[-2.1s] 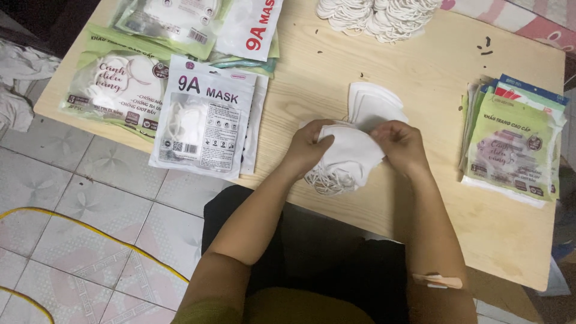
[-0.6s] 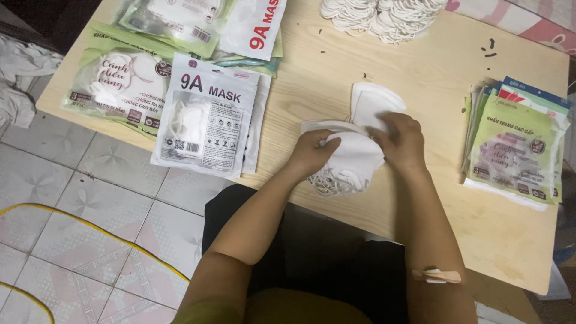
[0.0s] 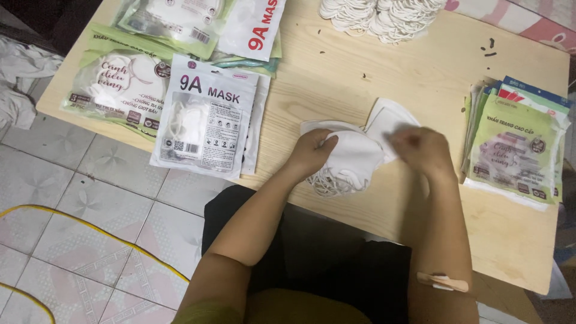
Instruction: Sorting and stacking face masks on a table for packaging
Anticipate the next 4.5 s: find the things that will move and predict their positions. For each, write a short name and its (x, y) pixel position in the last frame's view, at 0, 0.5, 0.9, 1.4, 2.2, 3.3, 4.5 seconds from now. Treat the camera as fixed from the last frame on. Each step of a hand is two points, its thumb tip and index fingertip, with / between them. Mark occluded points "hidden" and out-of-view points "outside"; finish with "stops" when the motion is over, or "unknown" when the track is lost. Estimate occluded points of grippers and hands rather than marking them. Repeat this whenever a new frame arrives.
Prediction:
stack of white face masks: (347, 157) (346, 158) (349, 160) (350, 159) (350, 158) (345, 161) (354, 135)
bunch of folded white masks: (391, 123) (391, 123) (391, 123) (393, 122) (420, 116) (401, 138) (296, 98)
white folded face mask: (392, 126) (414, 116) (359, 153) hidden hidden hidden hidden
left hand: (338, 133)/(340, 135) (333, 135)/(333, 146) (335, 128)/(340, 139) (338, 136)/(340, 141) (336, 138)/(339, 145) (334, 137)/(339, 128) (267, 104)/(274, 98)
right hand: (388, 141)/(390, 138) (431, 115)/(434, 115) (369, 142)/(370, 139) (396, 131)/(421, 116) (447, 115)/(458, 111) (421, 126)/(426, 122) (361, 139)/(381, 106)

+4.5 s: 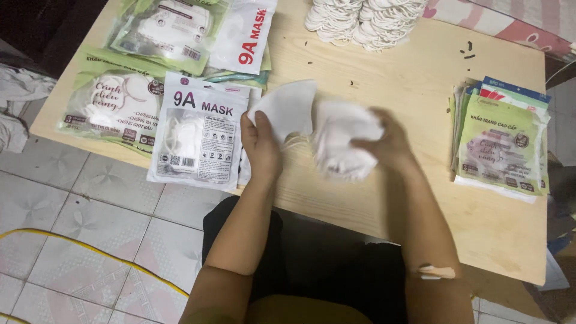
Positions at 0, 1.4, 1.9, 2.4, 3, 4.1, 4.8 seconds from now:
stack of white face masks: (345, 140) (373, 107) (377, 102) stops
bunch of folded white masks: (286, 108) (331, 151) (339, 165) (335, 159) (342, 161) (331, 156) (341, 162)
white folded face mask: hidden hidden (372, 128) (374, 129) (345, 160) hidden hidden
white folded face mask: hidden hidden hidden hidden hidden (376, 132) (348, 164)
left hand: (259, 115)/(266, 109) (312, 133)/(321, 130) (329, 143)/(335, 141) (321, 138)/(328, 137) (322, 135)/(332, 136) (317, 133)/(323, 131) (320, 134)/(330, 133)
right hand: (352, 143)/(369, 111) (381, 118)/(380, 101) (373, 137)/(390, 117) (400, 119)/(400, 115) (354, 143)/(357, 139) (394, 124)/(395, 119) (355, 148)/(357, 146)

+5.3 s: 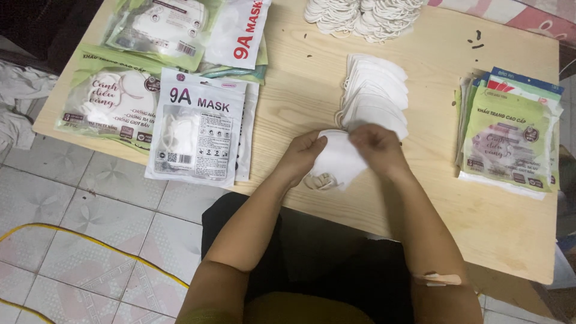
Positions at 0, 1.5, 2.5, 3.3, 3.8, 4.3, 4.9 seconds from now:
right hand: (352, 137)/(352, 132) (341, 146)/(345, 142) (381, 130)/(397, 116) (352, 141)/(358, 142) (348, 145)/(354, 144) (377, 130)/(398, 112) (379, 130)/(392, 124)

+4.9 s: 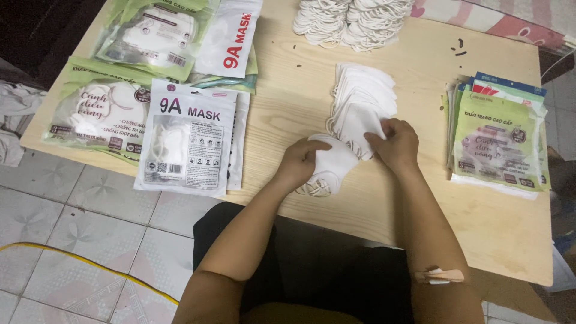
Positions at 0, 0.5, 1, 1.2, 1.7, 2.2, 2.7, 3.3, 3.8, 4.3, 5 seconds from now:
bunch of folded white masks: (330, 164) (319, 161) (335, 165) (331, 164) (327, 160) (338, 155) (336, 163) (330, 161) (335, 154) (333, 157) (328, 158)
white folded face mask: (363, 128) (357, 151) hidden hidden hidden hidden hidden hidden hidden hidden hidden
white folded face mask: hidden hidden hidden (365, 122) (392, 112) (343, 150) hidden hidden hidden hidden hidden
white folded face mask: hidden hidden hidden hidden hidden hidden (362, 120) (374, 115) (340, 148) hidden hidden
left hand: (312, 148)/(328, 142) (321, 134)/(324, 134) (326, 142)/(328, 144) (324, 141)/(327, 142) (315, 135)/(318, 136) (316, 128)/(325, 135) (324, 140)/(327, 141) (319, 137)/(322, 134) (313, 127)/(322, 127) (317, 134)/(325, 131) (313, 134)/(319, 131)
right hand: (369, 134)/(381, 128) (357, 153)/(364, 134) (373, 126)/(392, 112) (369, 132)/(394, 108) (405, 113)/(411, 114) (356, 141)/(360, 143) (370, 131)/(380, 121) (382, 122)/(393, 119) (348, 151)/(352, 141) (374, 125)/(381, 120) (395, 119)/(403, 117)

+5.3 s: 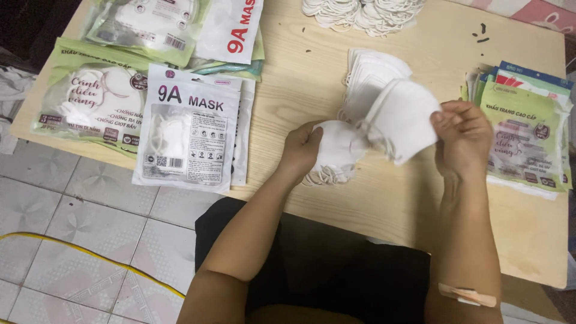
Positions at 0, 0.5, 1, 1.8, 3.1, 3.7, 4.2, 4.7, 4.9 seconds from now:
bunch of folded white masks: (335, 151) (347, 151) (334, 154) (346, 156) (346, 151) (345, 156) stops
white folded face mask: (402, 119) (355, 146) (374, 140) hidden hidden hidden hidden hidden hidden
white folded face mask: hidden hidden hidden hidden hidden (376, 110) (409, 96) (352, 148) hidden
right hand: (432, 115)/(445, 109) (383, 125)/(389, 118) (400, 128)/(402, 124) (387, 126)/(406, 107) (373, 138)/(376, 136) (385, 123)/(404, 105) (441, 99)/(451, 102) (370, 139)/(375, 137) (371, 133)/(372, 133)

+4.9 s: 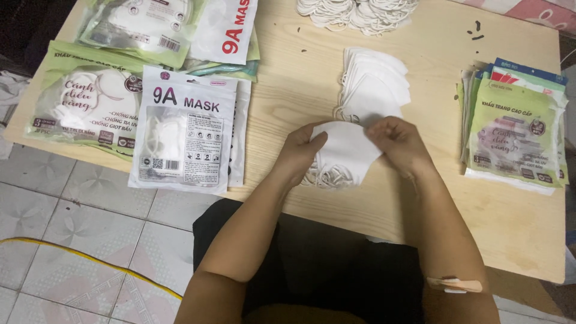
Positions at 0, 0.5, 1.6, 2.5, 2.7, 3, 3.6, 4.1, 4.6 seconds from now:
bunch of folded white masks: (344, 154) (342, 155) (347, 155) (334, 144) (327, 160) (336, 160) (383, 110) stops
white folded face mask: hidden (371, 105) (356, 147) (334, 130) (298, 105) (308, 110) (334, 144) (340, 151) (339, 155)
left hand: (326, 131)/(329, 122) (323, 144)/(322, 111) (322, 129)/(330, 132) (306, 117)/(306, 100) (262, 102)/(269, 98) (270, 104)/(277, 102) (317, 125)/(324, 123) (319, 126)/(325, 124) (328, 131)/(333, 126)
right hand: (368, 131)/(369, 131) (387, 118)/(400, 109) (373, 136)/(379, 128) (365, 137)/(366, 127) (330, 156)/(344, 122) (334, 152)/(347, 126) (399, 106)/(402, 102) (362, 132)/(364, 128) (344, 135)/(348, 137)

